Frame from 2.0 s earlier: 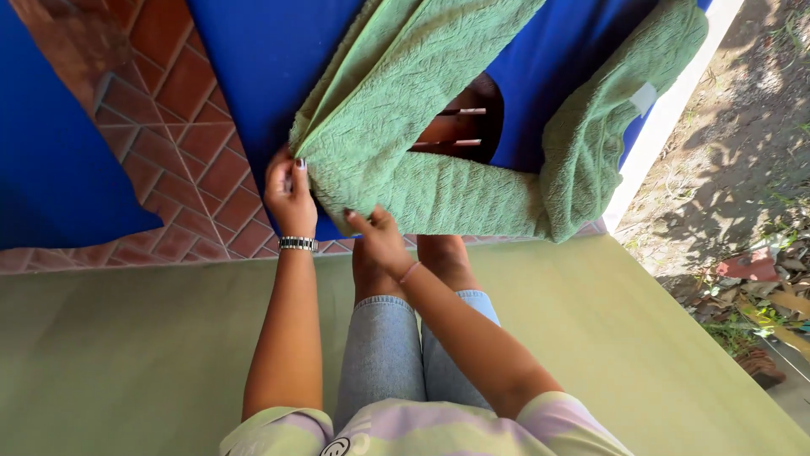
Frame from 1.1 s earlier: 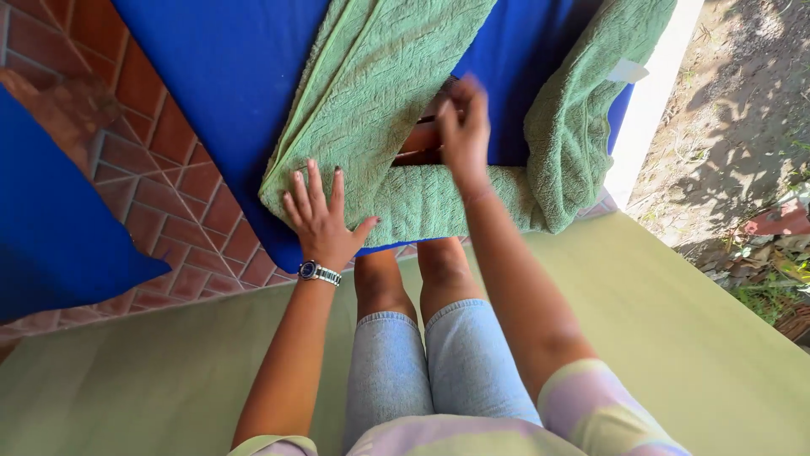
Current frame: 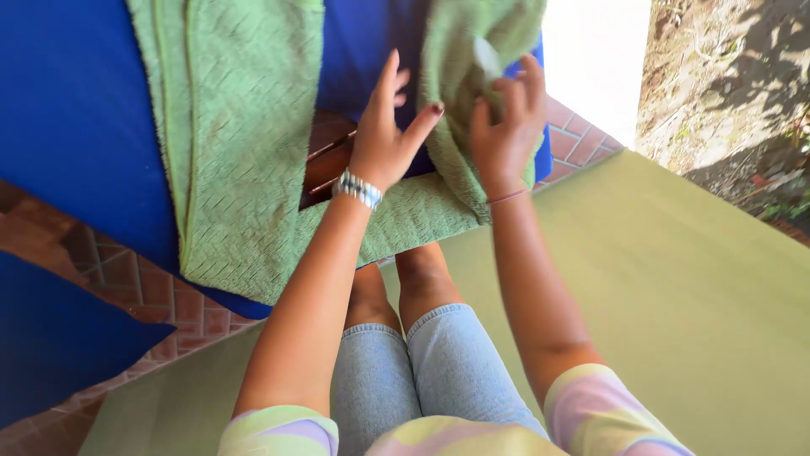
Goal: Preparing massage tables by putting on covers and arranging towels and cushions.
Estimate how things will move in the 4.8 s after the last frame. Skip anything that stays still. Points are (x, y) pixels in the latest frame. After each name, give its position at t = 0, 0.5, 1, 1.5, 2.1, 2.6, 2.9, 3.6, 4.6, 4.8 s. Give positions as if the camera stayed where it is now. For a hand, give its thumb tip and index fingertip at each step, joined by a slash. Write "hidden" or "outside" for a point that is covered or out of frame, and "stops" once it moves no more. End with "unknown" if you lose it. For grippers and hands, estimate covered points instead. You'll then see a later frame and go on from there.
green towel: (405, 203) (407, 191) (411, 195) (417, 200) (382, 144) (372, 133) (336, 135) (326, 136) (335, 129) (343, 126)
left hand: (434, 112)/(389, 53) (432, 39)/(402, 17) (432, 12)/outside (504, 30)/(501, 16) (344, 66)/(313, 29) (304, 6)/outside (205, 107)/(103, 85) (444, 217)/(443, 202) (260, 278)/(220, 289) (233, 276)/(221, 270)
right hand: (483, 102)/(493, 87) (503, 149)/(520, 116) (526, 134)/(535, 123) (537, 163)/(555, 136) (463, 205)/(497, 161) (493, 218)/(508, 185) (479, 203)/(497, 184) (506, 162)/(502, 161) (475, 191)/(478, 185) (473, 199)/(474, 179)

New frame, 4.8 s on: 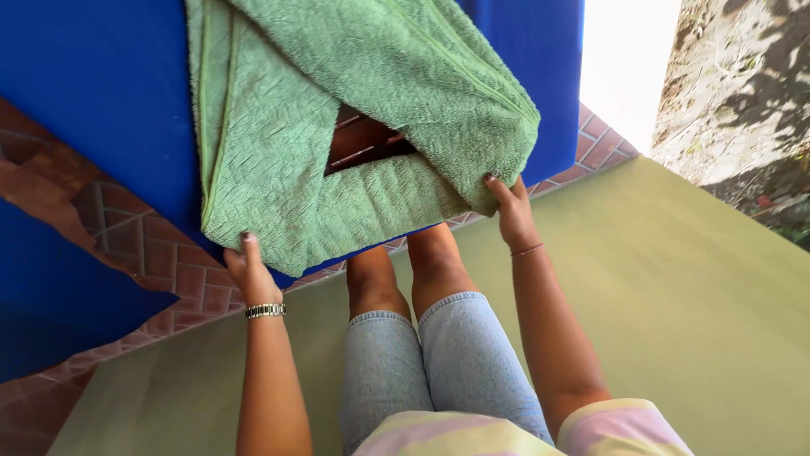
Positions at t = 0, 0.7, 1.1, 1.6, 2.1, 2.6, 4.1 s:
green towel: (367, 95) (367, 97) (364, 96) (348, 115) (325, 90) (329, 96) (354, 100)
left hand: (245, 236)/(231, 231) (252, 240)/(239, 237) (248, 232)/(203, 237) (320, 200)/(263, 170) (304, 70)/(264, 11) (312, 57)/(280, 6) (264, 225)/(208, 232)
right hand: (493, 176)/(494, 158) (534, 137)/(531, 130) (544, 105)/(566, 67) (295, 59)/outside (396, 3)/outside (423, 70)/(446, 8) (508, 145)/(540, 129)

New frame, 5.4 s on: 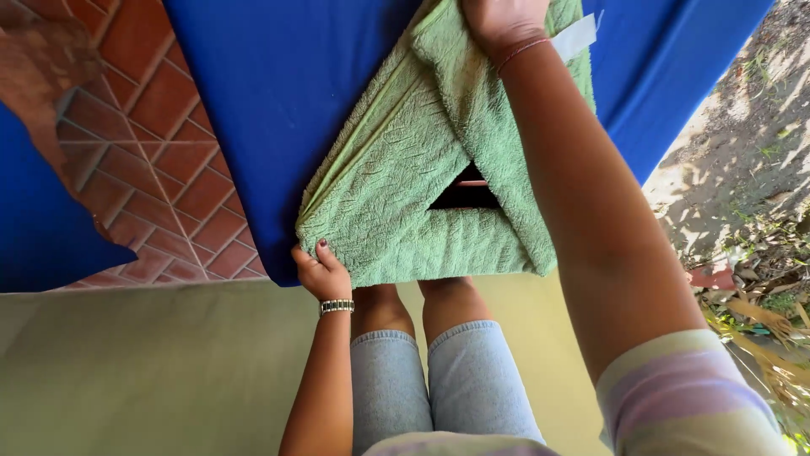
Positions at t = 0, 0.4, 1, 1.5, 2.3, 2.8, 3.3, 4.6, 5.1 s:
green towel: (443, 152) (462, 129) (461, 167) (461, 167) (461, 167) hidden hidden hidden hidden
left hand: (319, 241)/(307, 238) (366, 232)/(321, 213) (363, 280)/(305, 251) (361, 428)/(281, 424) outside outside outside outside outside

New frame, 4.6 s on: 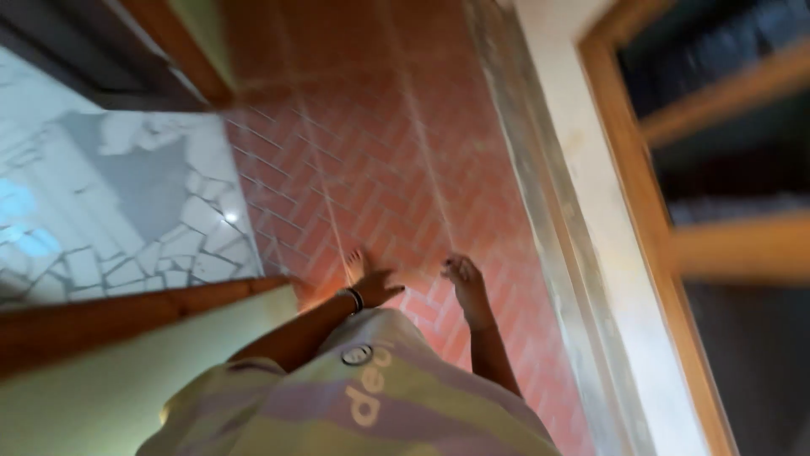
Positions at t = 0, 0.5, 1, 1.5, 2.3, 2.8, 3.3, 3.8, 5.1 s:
left hand: (405, 290)/(397, 269) (327, 146)/(326, 149) (235, 95)/(238, 101) (41, 139)/(47, 145) outside outside outside outside outside
right hand: (451, 268)/(448, 261) (350, 128)/(344, 126) (231, 45)/(226, 52) (36, 114)/(30, 123) outside outside outside outside outside

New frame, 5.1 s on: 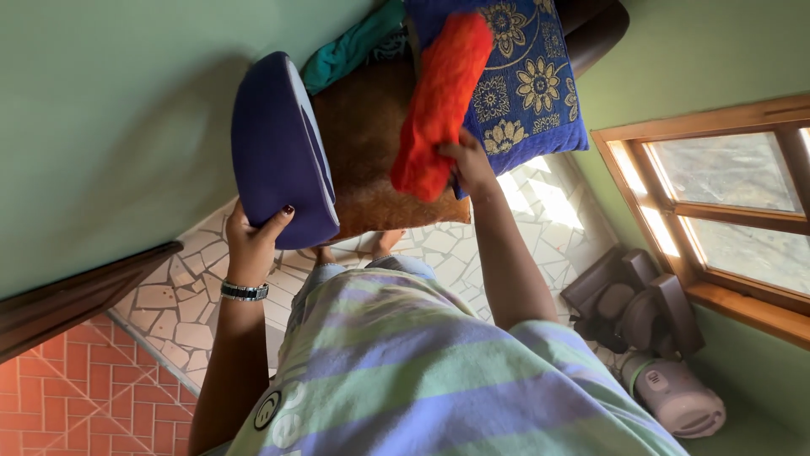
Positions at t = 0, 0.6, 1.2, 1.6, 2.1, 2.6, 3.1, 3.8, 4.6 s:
purple ring face cushion: (281, 152) (339, 147) (346, 176) (260, 243) outside outside outside outside outside
red cushion: (440, 105) (407, 165) (429, 152) (429, 152) (429, 152) hidden hidden hidden hidden
left hand: (289, 208)/(276, 188) (344, 210)/(327, 190) (368, 257)/(345, 213) (152, 345)/(169, 300) outside outside outside outside outside
right hand: (440, 148)/(435, 126) (415, 189)/(443, 160) (403, 179)/(400, 156) (334, 223)/(318, 213) outside outside outside outside outside

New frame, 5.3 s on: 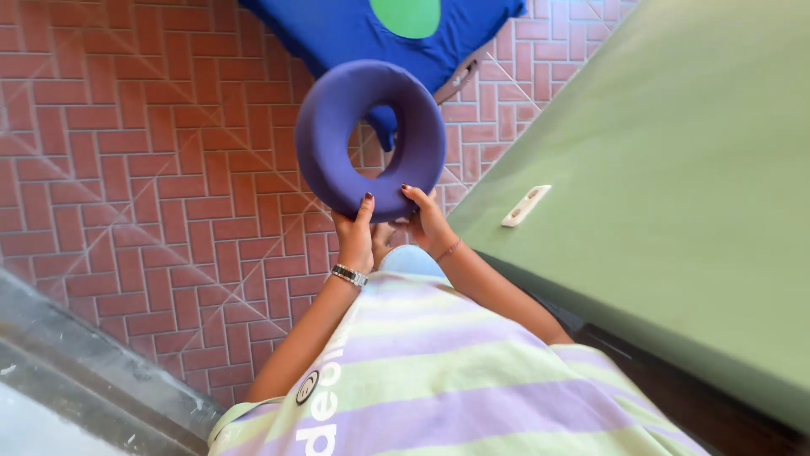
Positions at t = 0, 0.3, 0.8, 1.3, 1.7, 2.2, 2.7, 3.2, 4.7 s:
purple ring face cushion: (370, 141) (402, 74) outside outside outside outside outside outside hidden
left hand: (369, 203)/(355, 195) (355, 141)/(343, 149) (371, 28)/(348, 30) (400, 29)/(378, 41) (393, 32)/(377, 48) (379, 3)/outside (379, 5)/outside (389, 31)/(364, 31) (467, 412)/(463, 408)
right hand: (409, 193)/(405, 188) (443, 118)/(446, 115) (448, 40)/(464, 15) outside outside outside outside outside (453, 452)/(454, 439)

